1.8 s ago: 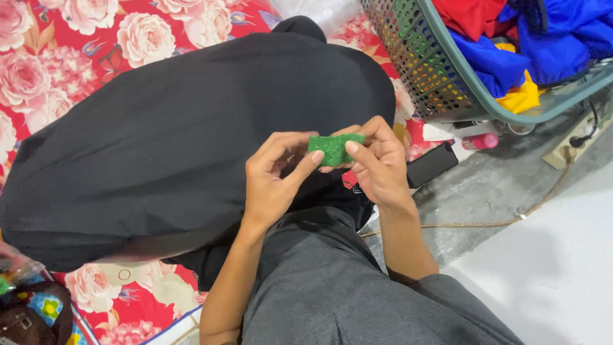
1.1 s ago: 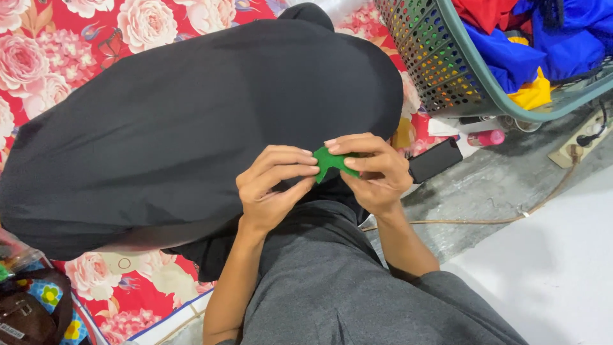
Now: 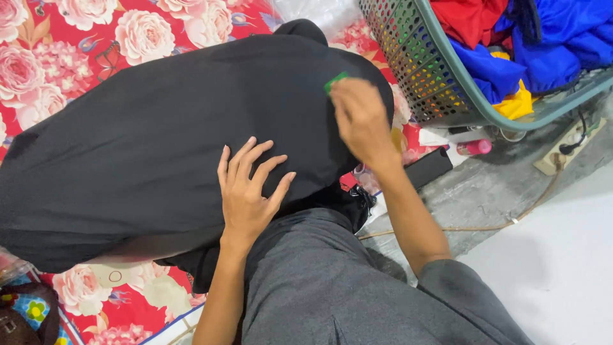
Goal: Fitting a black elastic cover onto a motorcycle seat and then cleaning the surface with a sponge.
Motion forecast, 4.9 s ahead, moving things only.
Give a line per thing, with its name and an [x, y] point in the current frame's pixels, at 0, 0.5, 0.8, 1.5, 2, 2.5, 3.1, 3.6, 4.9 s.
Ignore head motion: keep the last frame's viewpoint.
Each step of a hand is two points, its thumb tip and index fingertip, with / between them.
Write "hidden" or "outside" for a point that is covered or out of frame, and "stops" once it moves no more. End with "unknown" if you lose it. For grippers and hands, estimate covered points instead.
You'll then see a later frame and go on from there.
green scouring pad: [336, 83] [348, 77] [353, 71] [295, 96] [343, 61] [325, 82] [328, 87] [318, 88] [308, 70]
motorcycle seat with black cover: [192, 149] [192, 149] [192, 149] [192, 149] [192, 149] [192, 149] [192, 149] [192, 149] [200, 170]
left hand: [294, 171]/[285, 158] [293, 170]/[283, 157] [293, 171]/[282, 158] [293, 172]/[283, 159] [291, 173]/[282, 160] [296, 173]/[285, 160] [295, 174]/[285, 161] [285, 178]/[276, 166] [36, 292]/[41, 269]
right hand: [334, 95]/[330, 92] [349, 83]/[342, 82] [359, 73]/[352, 73] [300, 108]/[293, 106] [352, 66]/[346, 63] [327, 90]/[325, 86] [329, 96]/[326, 90] [322, 96]/[320, 94] [316, 85]/[309, 82]

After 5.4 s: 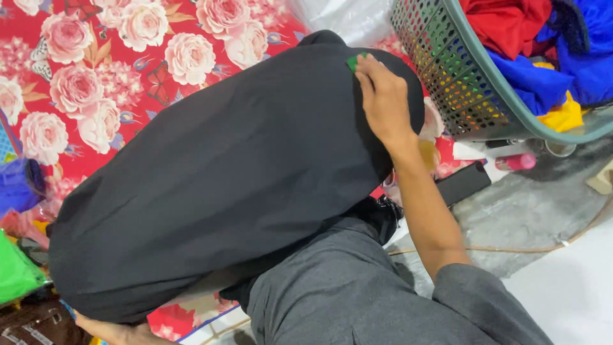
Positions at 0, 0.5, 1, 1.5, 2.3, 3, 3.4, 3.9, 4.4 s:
green scouring pad: [355, 63] [311, 87] [341, 73] [318, 88] [418, 78] [412, 89] [396, 85] [372, 101] [382, 92]
motorcycle seat with black cover: [232, 178] [249, 173] stops
right hand: [351, 84]/[350, 70] [326, 98]/[319, 83] [341, 94]/[337, 81] [337, 99]/[329, 86] [405, 97]/[407, 83] [405, 112]/[404, 102] [387, 108]/[385, 95] [380, 118]/[378, 106] [382, 116]/[378, 97]

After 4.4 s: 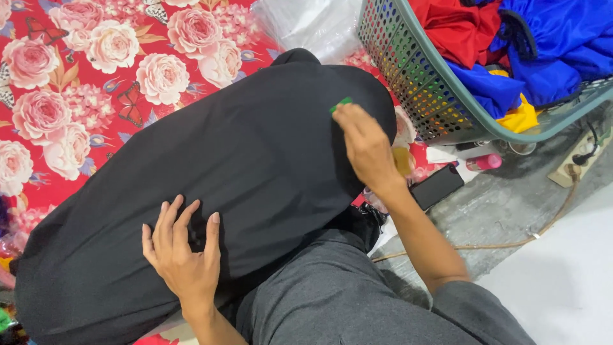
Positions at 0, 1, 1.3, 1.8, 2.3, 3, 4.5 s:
green scouring pad: [341, 106] [334, 87] [337, 89] [320, 107] [335, 95] [330, 94] [319, 113]
right hand: [344, 128]/[337, 112] [339, 106]/[332, 93] [342, 107]/[333, 95] [328, 125]/[320, 115] [339, 112]/[331, 102] [333, 114]/[326, 98] [334, 127]/[321, 118]

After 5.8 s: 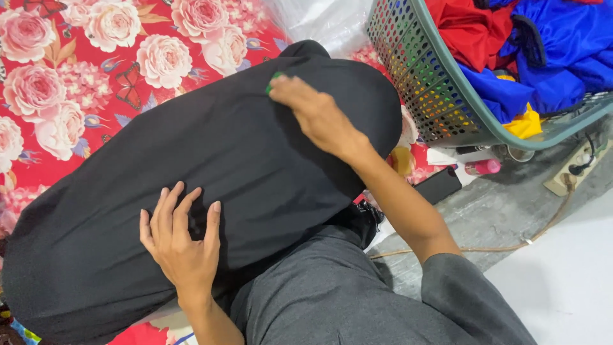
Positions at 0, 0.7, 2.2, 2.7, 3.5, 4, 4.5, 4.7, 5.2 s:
green scouring pad: [275, 83] [360, 82] hidden hidden hidden hidden hidden hidden hidden
yellow sponge: [402, 161] hidden [417, 135] [357, 90] [361, 72] [269, 96] [375, 66] [339, 61] [409, 91]
right hand: [295, 107]/[277, 92] [361, 107]/[353, 91] [413, 148]/[423, 138] [370, 116]/[368, 107] [370, 87]/[366, 82] [287, 107]/[272, 94] [382, 62]/[384, 57] [357, 74]/[349, 61] [414, 102]/[414, 88]

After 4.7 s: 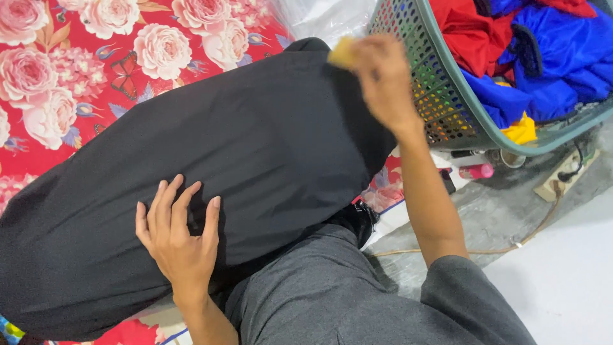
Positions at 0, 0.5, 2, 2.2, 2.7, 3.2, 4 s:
yellow sponge: [345, 54] [412, 87] [330, 146] [332, 141] [406, 122] [414, 124] [401, 86]
right hand: [362, 67]/[354, 55] [416, 99]/[417, 84] [341, 164]/[344, 155] [345, 159]/[344, 151] [406, 132]/[412, 126] [409, 136]/[415, 130] [405, 92]/[405, 86]

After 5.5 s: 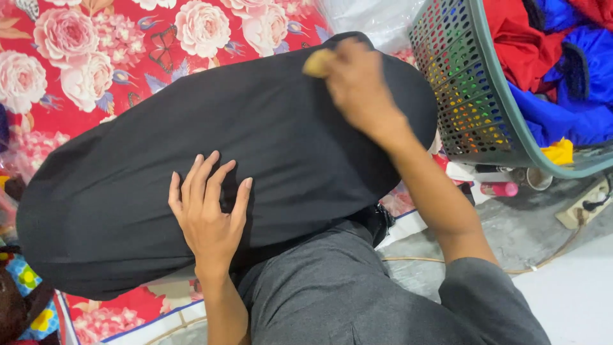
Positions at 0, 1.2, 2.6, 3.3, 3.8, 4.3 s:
yellow sponge: [319, 63] [430, 76] [384, 133] [447, 133] [433, 150] [432, 111]
left hand: [248, 180]/[231, 164] [247, 181]/[230, 166] [243, 182]/[228, 166] [243, 181]/[228, 165] [248, 182]/[233, 167] [229, 258]/[222, 253]
right hand: [333, 75]/[324, 64] [444, 82]/[440, 75] [388, 153]/[395, 146] [441, 145]/[447, 139] [426, 160]/[431, 151] [432, 125]/[440, 121]

